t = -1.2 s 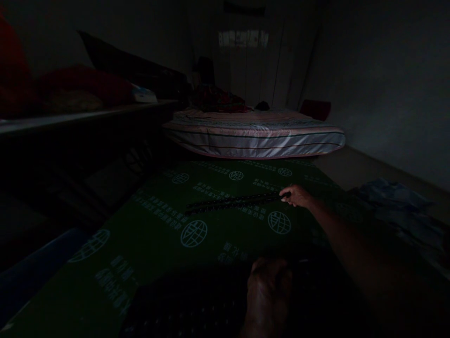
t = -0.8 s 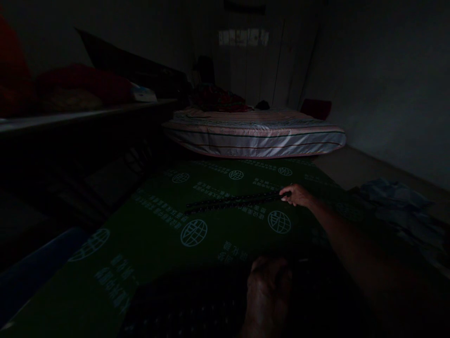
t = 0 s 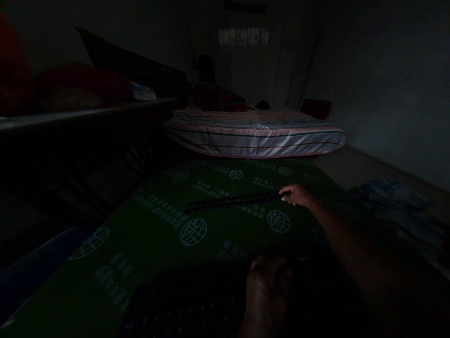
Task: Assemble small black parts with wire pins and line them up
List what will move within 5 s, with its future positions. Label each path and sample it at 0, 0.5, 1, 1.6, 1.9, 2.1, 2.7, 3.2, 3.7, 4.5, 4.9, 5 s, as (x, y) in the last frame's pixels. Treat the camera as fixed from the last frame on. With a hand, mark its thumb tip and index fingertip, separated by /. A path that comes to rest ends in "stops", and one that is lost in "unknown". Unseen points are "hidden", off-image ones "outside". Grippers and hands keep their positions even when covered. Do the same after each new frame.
black-handled wire keycap puller: (288, 193) (289, 191) (316, 193) (323, 259) (326, 261) (322, 262) (300, 261) (306, 257) (306, 256) (318, 256) (332, 255) (330, 253)
left hand: (283, 273)/(292, 269) (283, 272)/(291, 267) (280, 260)/(284, 253) (284, 263)/(289, 259) (285, 263)/(289, 256) (285, 263)/(290, 256) (284, 263)/(290, 256) (291, 274)/(297, 267) (291, 273)/(297, 268) (297, 270)/(298, 271) (293, 264)/(298, 266) (291, 261)/(296, 262)
right hand: (282, 199)/(278, 196) (281, 196)/(280, 192) (302, 190)/(301, 192) (304, 265)/(309, 259) (308, 265)/(312, 261) (306, 265)/(309, 265) (300, 270)/(298, 273) (300, 262)/(298, 264) (302, 263)/(297, 254) (308, 262)/(306, 258) (314, 250)/(310, 246) (315, 249)/(307, 240)

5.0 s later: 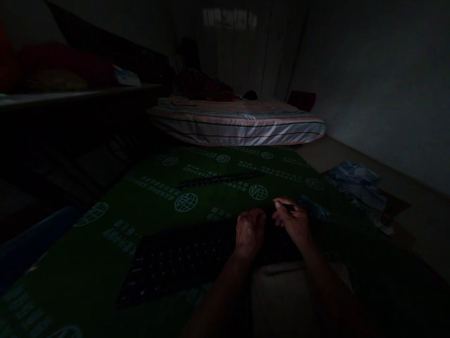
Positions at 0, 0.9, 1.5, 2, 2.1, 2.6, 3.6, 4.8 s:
black-handled wire keycap puller: (288, 207) (275, 227) (277, 186) (272, 174) (272, 174) (271, 174) (271, 173) (287, 181)
small black keycap: hidden (260, 211) (269, 185) (266, 176) (266, 176) (265, 175) (265, 175) hidden
left hand: (262, 216)/(266, 217) (260, 214)/(258, 209) (258, 214)/(258, 208) (256, 220)/(260, 214) (257, 221)/(261, 215) (258, 222)/(261, 215) (258, 222)/(263, 216) (258, 217)/(262, 211)
right hand: (277, 204)/(275, 201) (266, 220)/(260, 215) (267, 190)/(266, 187) (265, 179)/(264, 177) (265, 179)/(264, 176) (264, 178)/(264, 175) (265, 178)/(264, 175) (275, 181)/(277, 186)

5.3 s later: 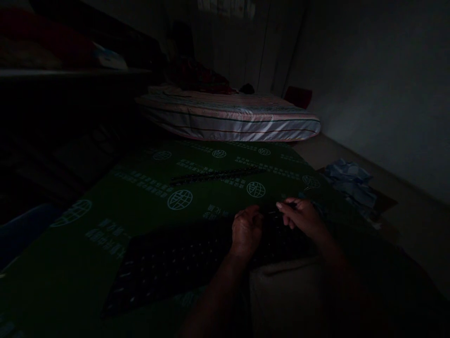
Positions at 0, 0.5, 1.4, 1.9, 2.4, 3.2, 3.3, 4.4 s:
left hand: (258, 216)/(261, 209) (259, 217)/(261, 210) (259, 216)/(262, 210) (261, 217)/(263, 210) (262, 217)/(264, 211) (262, 218)/(264, 211) (262, 217)/(264, 211) (270, 224)/(272, 222)

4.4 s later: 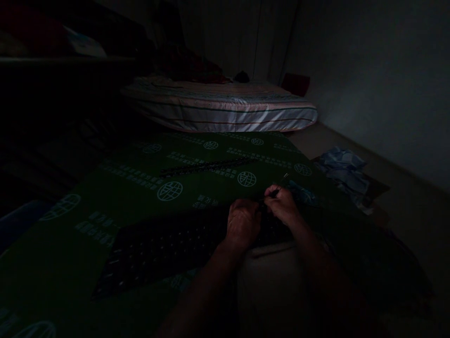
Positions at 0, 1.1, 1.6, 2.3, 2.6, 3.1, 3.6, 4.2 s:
black-handled wire keycap puller: (274, 194) (276, 193) (283, 191) (272, 202) (270, 205) (277, 169) (267, 160) (264, 160)
small black keycap: hidden hidden (262, 202) (256, 194) (255, 197) (267, 170) (261, 161) (257, 161)
left hand: (257, 212)/(260, 210) (260, 208)/(262, 206) (261, 207)/(262, 207) (255, 198)/(257, 196) (256, 199)/(254, 200) (254, 200)/(256, 199) (252, 207)/(258, 206) (253, 208)/(258, 206)
right hand: (266, 201)/(265, 196) (267, 201)/(267, 197) (267, 194)/(268, 195) (263, 199)/(257, 191) (259, 204)/(253, 198) (268, 176)/(264, 173) (261, 164)/(259, 162) (258, 164)/(256, 161)

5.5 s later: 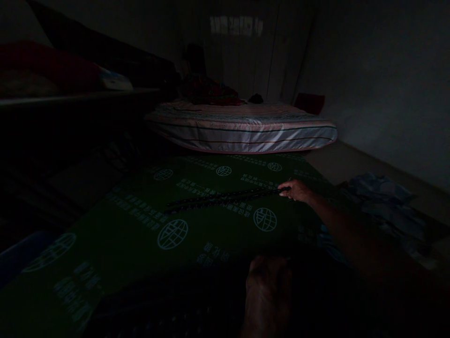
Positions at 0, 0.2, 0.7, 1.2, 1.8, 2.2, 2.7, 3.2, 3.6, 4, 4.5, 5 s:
black-handled wire keycap puller: (287, 190) (287, 190) (313, 184) (333, 255) (317, 255) (317, 258) (314, 258) (317, 260) (320, 264) (328, 268) (340, 270) (341, 269)
left hand: (280, 273)/(290, 268) (281, 273)/(290, 268) (280, 267)/(288, 261) (280, 261)/(286, 253) (284, 262)/(289, 254) (285, 262)/(289, 255) (290, 272)/(296, 266) (296, 273)/(303, 262) (295, 271)/(302, 262) (296, 271)/(301, 263) (295, 270)/(298, 259) (298, 267)/(295, 259)
right hand: (281, 195)/(277, 189) (280, 194)/(278, 188) (302, 186)/(300, 184) (315, 258)/(320, 255) (297, 258)/(312, 271) (298, 258)/(308, 268) (302, 259)/(300, 255) (306, 259)/(301, 254) (308, 261)/(304, 260) (307, 260)/(308, 264) (311, 260)/(313, 270) (321, 258)/(308, 251)

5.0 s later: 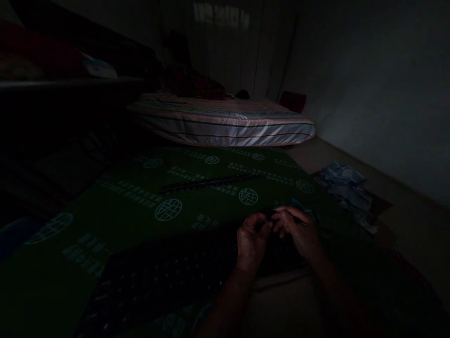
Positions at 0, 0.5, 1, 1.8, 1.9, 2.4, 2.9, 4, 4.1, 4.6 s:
black-handled wire keycap puller: (295, 219) (292, 221) (278, 225) (274, 177) (273, 175) (269, 172) stops
small black keycap: (269, 220) (268, 218) (265, 218) (269, 179) (267, 179) (263, 177) stops
left hand: (268, 224)/(267, 219) (267, 223)/(266, 220) (267, 222)/(265, 218) (264, 229)/(269, 225) (264, 230)/(269, 226) (268, 234)/(270, 228) stops
right hand: (282, 212)/(276, 212) (278, 216)/(274, 216) (269, 226)/(263, 220) (271, 183)/(268, 181) (269, 182)/(266, 179) (264, 180)/(263, 177) stops

